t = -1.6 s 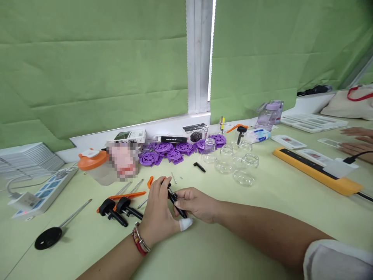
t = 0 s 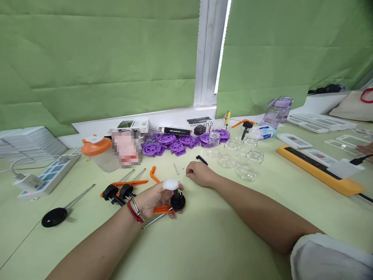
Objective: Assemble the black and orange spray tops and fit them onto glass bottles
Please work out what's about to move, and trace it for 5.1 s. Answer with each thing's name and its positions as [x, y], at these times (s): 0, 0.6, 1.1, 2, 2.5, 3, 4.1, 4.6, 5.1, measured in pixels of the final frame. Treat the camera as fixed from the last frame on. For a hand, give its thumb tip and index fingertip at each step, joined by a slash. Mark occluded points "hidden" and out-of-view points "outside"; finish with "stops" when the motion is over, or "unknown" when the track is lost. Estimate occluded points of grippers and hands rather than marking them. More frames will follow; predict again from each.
left hand: [178, 183]/[185, 188] [179, 183]/[185, 192] [179, 184]/[184, 195] [179, 185]/[183, 196] stops
right hand: [188, 174]/[188, 176] [184, 186]/[182, 187] [180, 192]/[179, 191] [179, 196]/[179, 192] [180, 196]/[180, 193] [180, 196]/[180, 193] [180, 206]/[179, 195] stops

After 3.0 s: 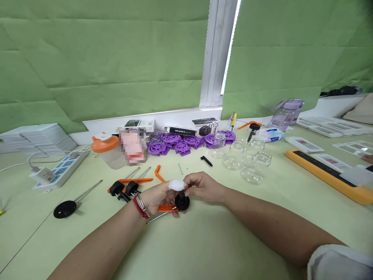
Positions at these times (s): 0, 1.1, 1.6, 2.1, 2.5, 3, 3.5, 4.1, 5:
right hand: [184, 195]/[185, 192] [185, 205]/[184, 194] [184, 202]/[186, 193] stops

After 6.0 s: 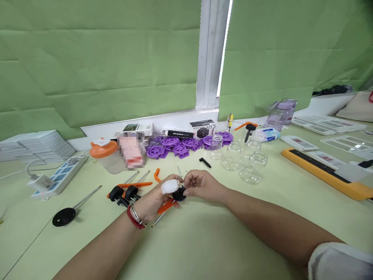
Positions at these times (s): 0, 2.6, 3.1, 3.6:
black and orange spray top: [178, 194] hidden [91, 202] [92, 202]
right hand: [185, 194]/[186, 188] [187, 183]/[181, 178] stops

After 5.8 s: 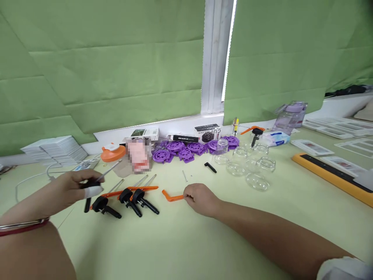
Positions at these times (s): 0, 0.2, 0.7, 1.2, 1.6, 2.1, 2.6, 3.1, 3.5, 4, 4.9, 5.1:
black round cap with tube: hidden [148, 185] [173, 185] [171, 183] [176, 185] [179, 184] [179, 184] [169, 178] [170, 179] [175, 181] [185, 190] [187, 193]
orange angled lever: [172, 198] [185, 177] [193, 166] [193, 167] [188, 175] [186, 178] [186, 179] [173, 170] [174, 171] [179, 174] [190, 184] [194, 188]
thin metal pin: [185, 176] [185, 176] [185, 176] [185, 176] [185, 176] [185, 176] [185, 176] [185, 176] [184, 183] [185, 200] [192, 180] [191, 180]
right hand: [188, 197]/[187, 202] [195, 183]/[194, 181] [202, 174]/[201, 172] [201, 176]/[199, 176] [198, 181]/[197, 183] [195, 182]/[196, 187] [193, 182]/[194, 187] [193, 188]/[185, 186] [193, 199]/[187, 200] [190, 220]/[193, 227] [195, 175]/[193, 174] [194, 173]/[194, 172]

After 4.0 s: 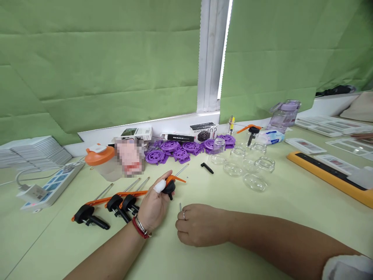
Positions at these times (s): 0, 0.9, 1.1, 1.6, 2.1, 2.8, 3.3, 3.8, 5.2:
black round cap with tube: [169, 187] [181, 198] [184, 202] [186, 205] [186, 204] [186, 201] [186, 201] [185, 199] [168, 193]
orange angled lever: [174, 177] [186, 189] [191, 193] [193, 196] [196, 198] [194, 197] [195, 197] [192, 192] [172, 181]
thin metal pin: [181, 208] [189, 187] [188, 186] [187, 189] [188, 189] [189, 185] [188, 187] [179, 209] hidden
black L-shaped nozzle: [207, 167] [207, 167] [207, 167] [207, 167] [207, 167] [207, 167] [207, 167] [207, 167] [200, 163]
left hand: [165, 180]/[170, 170] [177, 189]/[186, 181] [179, 193]/[190, 186] [183, 198]/[192, 190] [184, 200]/[193, 191] [182, 193]/[193, 192] [183, 191]/[193, 195] [181, 190]/[190, 194] [176, 185]/[176, 182]
right hand: [187, 230]/[190, 237] [192, 180]/[190, 179] [191, 178]/[191, 176] [188, 179]/[190, 178] [191, 181]/[192, 180] [192, 177]/[193, 176] [190, 181]/[192, 180] [184, 199]/[180, 195] [199, 167]/[195, 163]

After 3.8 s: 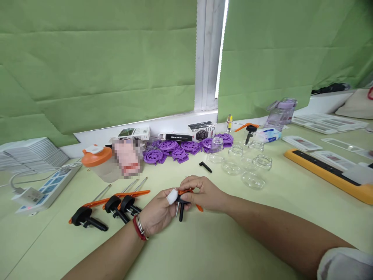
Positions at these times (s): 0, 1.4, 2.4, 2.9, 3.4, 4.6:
black round cap with tube: [183, 198] [166, 193] [161, 189] stops
orange angled lever: [190, 191] [170, 180] [163, 176] [165, 176] stops
thin metal pin: [177, 209] hidden [172, 192] hidden hidden hidden
black L-shaped nozzle: [205, 166] [199, 162] [188, 186] [187, 187] [186, 188] [183, 193]
left hand: [180, 190]/[188, 193] [174, 185]/[174, 182] [167, 180]/[166, 177] [175, 193]/[169, 178] stops
right hand: [182, 198]/[178, 195] [197, 167]/[193, 163] [191, 188]/[184, 188] [189, 191]/[182, 190] [189, 192]/[184, 193] [190, 197]/[175, 191]

